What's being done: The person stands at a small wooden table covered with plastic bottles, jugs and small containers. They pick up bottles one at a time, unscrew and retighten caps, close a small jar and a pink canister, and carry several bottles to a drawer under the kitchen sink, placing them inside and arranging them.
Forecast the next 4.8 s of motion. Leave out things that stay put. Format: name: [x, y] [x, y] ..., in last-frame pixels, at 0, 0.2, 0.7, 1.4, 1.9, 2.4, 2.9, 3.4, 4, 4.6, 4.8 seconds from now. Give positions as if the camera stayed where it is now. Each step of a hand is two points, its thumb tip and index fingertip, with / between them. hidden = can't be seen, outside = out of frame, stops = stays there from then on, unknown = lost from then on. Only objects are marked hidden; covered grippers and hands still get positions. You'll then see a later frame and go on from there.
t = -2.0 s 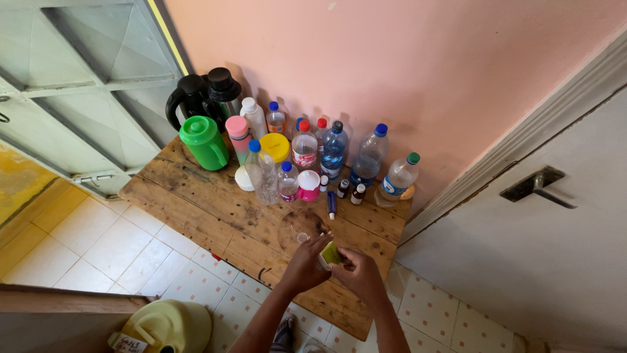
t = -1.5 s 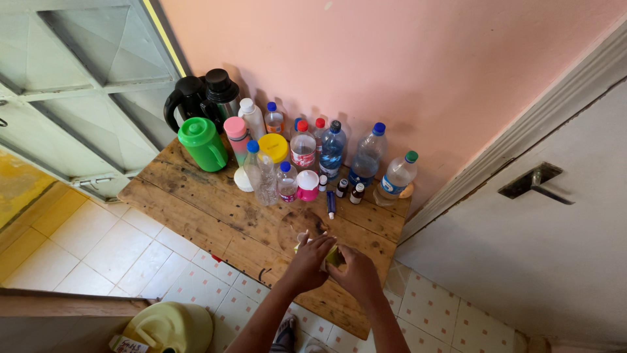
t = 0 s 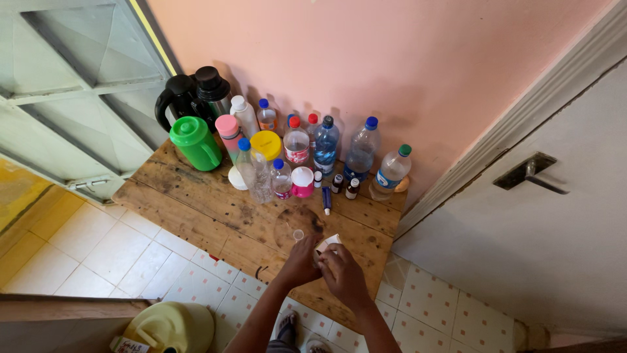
small white and green carton: [328, 245] [332, 246] [329, 249] [323, 247] [319, 253] [317, 250] [317, 251] [317, 252] [309, 256] [184, 329] [172, 311]
small amber bottle with cream cap: hidden hidden hidden hidden hidden [366, 223] [384, 209] [385, 210] [394, 189] hidden hidden
left hand: [326, 266]/[321, 236] [331, 265]/[325, 239] [330, 267]/[324, 239] [331, 264]/[335, 243] [327, 272]/[332, 247] [317, 268]/[308, 243] [322, 268]/[312, 242] [321, 273]/[311, 246] [316, 264]/[300, 246] [190, 335]/[182, 339] [181, 318]/[183, 317]
right hand: [321, 265]/[322, 258] [325, 261]/[327, 255] [333, 260]/[333, 253] [332, 262]/[328, 256] [336, 263]/[333, 260] [366, 229]/[373, 219] [381, 211]/[387, 204] [382, 215]/[391, 208] [343, 232]/[346, 228] [205, 337]/[208, 322] [188, 319]/[198, 304]

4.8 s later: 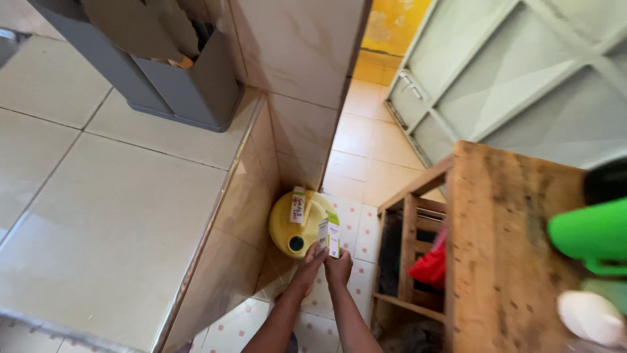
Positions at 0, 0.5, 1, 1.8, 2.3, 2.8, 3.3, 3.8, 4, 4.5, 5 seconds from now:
small white and green carton: [329, 237] [339, 188] [331, 178] [196, 244] hidden hidden hidden hidden hidden hidden hidden
left hand: [325, 247]/[319, 240] [334, 213]/[331, 214] [333, 218]/[326, 221] [116, 308]/[112, 286] outside outside outside outside outside outside outside
right hand: [322, 248]/[337, 247] [337, 208]/[351, 199] [330, 206]/[334, 192] [120, 291]/[124, 282] outside outside outside outside outside outside outside

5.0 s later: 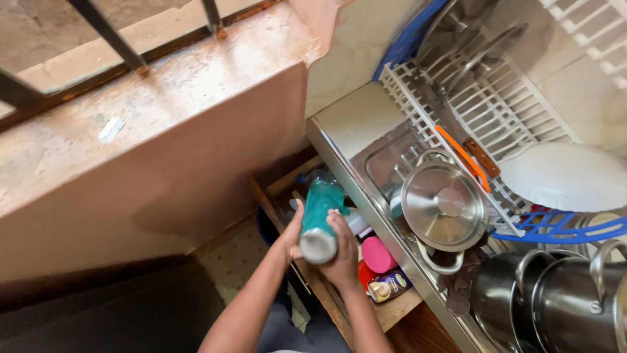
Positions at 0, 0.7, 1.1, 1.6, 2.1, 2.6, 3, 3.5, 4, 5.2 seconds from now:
teal water bottle with loop cap: [320, 221] [281, 214] [273, 211] [278, 205] [284, 212] [289, 215] [313, 252] outside outside hidden
clear bottle with blue cap and magenta label: hidden hidden hidden [318, 196] [308, 202] [313, 203] [345, 243] outside outside hidden
left hand: [298, 200]/[333, 220] [272, 183]/[291, 191] [263, 189]/[273, 185] [266, 190]/[284, 177] [274, 201]/[303, 181] [279, 196]/[308, 178] [302, 248]/[352, 219] outside outside unknown
right hand: [310, 248]/[329, 220] [324, 190]/[325, 169] [318, 182]/[314, 167] [307, 168]/[312, 153] [294, 148]/[298, 142] [312, 145]/[311, 143] [356, 262]/[362, 225] outside outside unknown

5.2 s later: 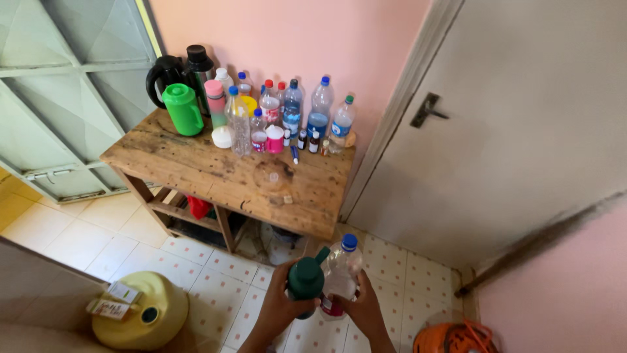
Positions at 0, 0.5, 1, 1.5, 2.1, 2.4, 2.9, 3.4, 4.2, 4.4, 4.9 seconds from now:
teal water bottle with loop cap: [305, 284] [312, 199] [316, 173] [310, 173] [313, 145] [313, 145] hidden hidden hidden hidden hidden
clear bottle with blue cap and magenta label: [340, 277] [341, 200] [341, 165] [335, 163] [338, 134] [338, 134] hidden hidden hidden hidden hidden
left hand: [316, 304]/[300, 261] [320, 195]/[307, 172] [326, 166]/[314, 145] [320, 165]/[309, 142] [314, 148]/[287, 134] [276, 173]/[255, 167] outside outside unknown
right hand: [331, 296]/[348, 265] [331, 201]/[343, 181] [329, 163]/[342, 146] [328, 159]/[340, 142] [325, 147]/[338, 137] [273, 180]/[275, 165] outside outside unknown

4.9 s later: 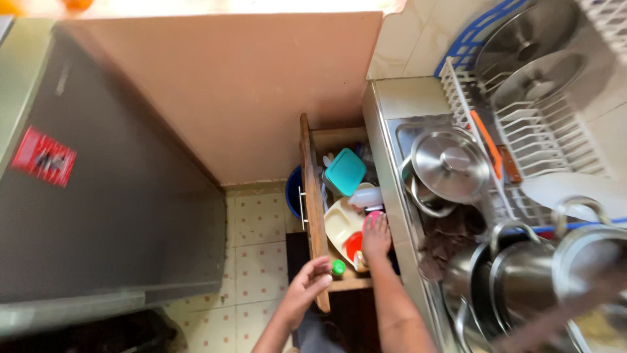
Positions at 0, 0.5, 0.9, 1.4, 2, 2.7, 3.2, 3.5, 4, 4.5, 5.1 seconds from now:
pink canister with white lid: [375, 221] [378, 223] [353, 208] [329, 200] [321, 198] [317, 191] [312, 205] [310, 203] [317, 203] outside hidden
purple drinking chocolate jar: [385, 263] [385, 263] [385, 263] [385, 262] [374, 243] [354, 208] [363, 181] [364, 182] [376, 267] outside hidden
turquoise-lidded food container: [345, 172] [345, 172] [345, 172] [345, 172] [345, 172] [345, 172] [361, 164] [361, 165] [358, 224] outside hidden
left hand: [328, 279]/[328, 260] [334, 216]/[336, 212] [321, 196]/[350, 215] [326, 200]/[315, 178] [320, 201]/[312, 181] [292, 171]/[331, 170] [288, 189]/[319, 185] [284, 192]/[317, 187] [292, 185]/[326, 188] [406, 341]/outside unknown
right hand: [367, 231]/[370, 212] [368, 231]/[372, 202] [340, 224]/[357, 202] [366, 241]/[392, 260] [379, 228]/[373, 230] [366, 205]/[355, 196] [369, 174]/[361, 175] [370, 174]/[366, 173] [387, 277]/[376, 264] outside unknown

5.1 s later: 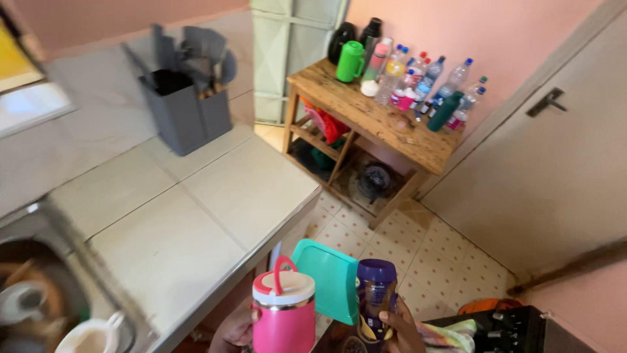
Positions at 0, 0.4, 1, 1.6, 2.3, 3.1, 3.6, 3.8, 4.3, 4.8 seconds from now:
pink canister with white lid: [284, 313] [393, 180] [399, 104] [391, 56] [377, 58] [387, 57] [392, 59] [392, 59] [392, 59] hidden
purple drinking chocolate jar: [375, 299] [444, 195] [436, 111] [420, 58] [398, 55] [400, 72] [406, 67] [406, 67] [406, 67] hidden
turquoise-lidded food container: [326, 279] [408, 180] [413, 100] [406, 47] [386, 42] [385, 38] [385, 38] [385, 38] [385, 38] hidden
left hand: [257, 316]/[288, 289] [376, 191]/[379, 185] [388, 115]/[385, 118] [382, 66]/[382, 73] [372, 69]/[368, 73] [383, 80]/[376, 72] [379, 102]/[369, 85] [377, 97]/[367, 84] [332, 97]/[322, 94] [301, 162]/[284, 164]
right hand: [383, 314]/[379, 288] [438, 216]/[436, 212] [435, 135]/[423, 138] [418, 81]/[411, 86] [395, 78]/[391, 82] [392, 97]/[401, 97] [394, 98]/[411, 96] [392, 98]/[406, 94] [333, 95]/[328, 88] [303, 160]/[292, 157]

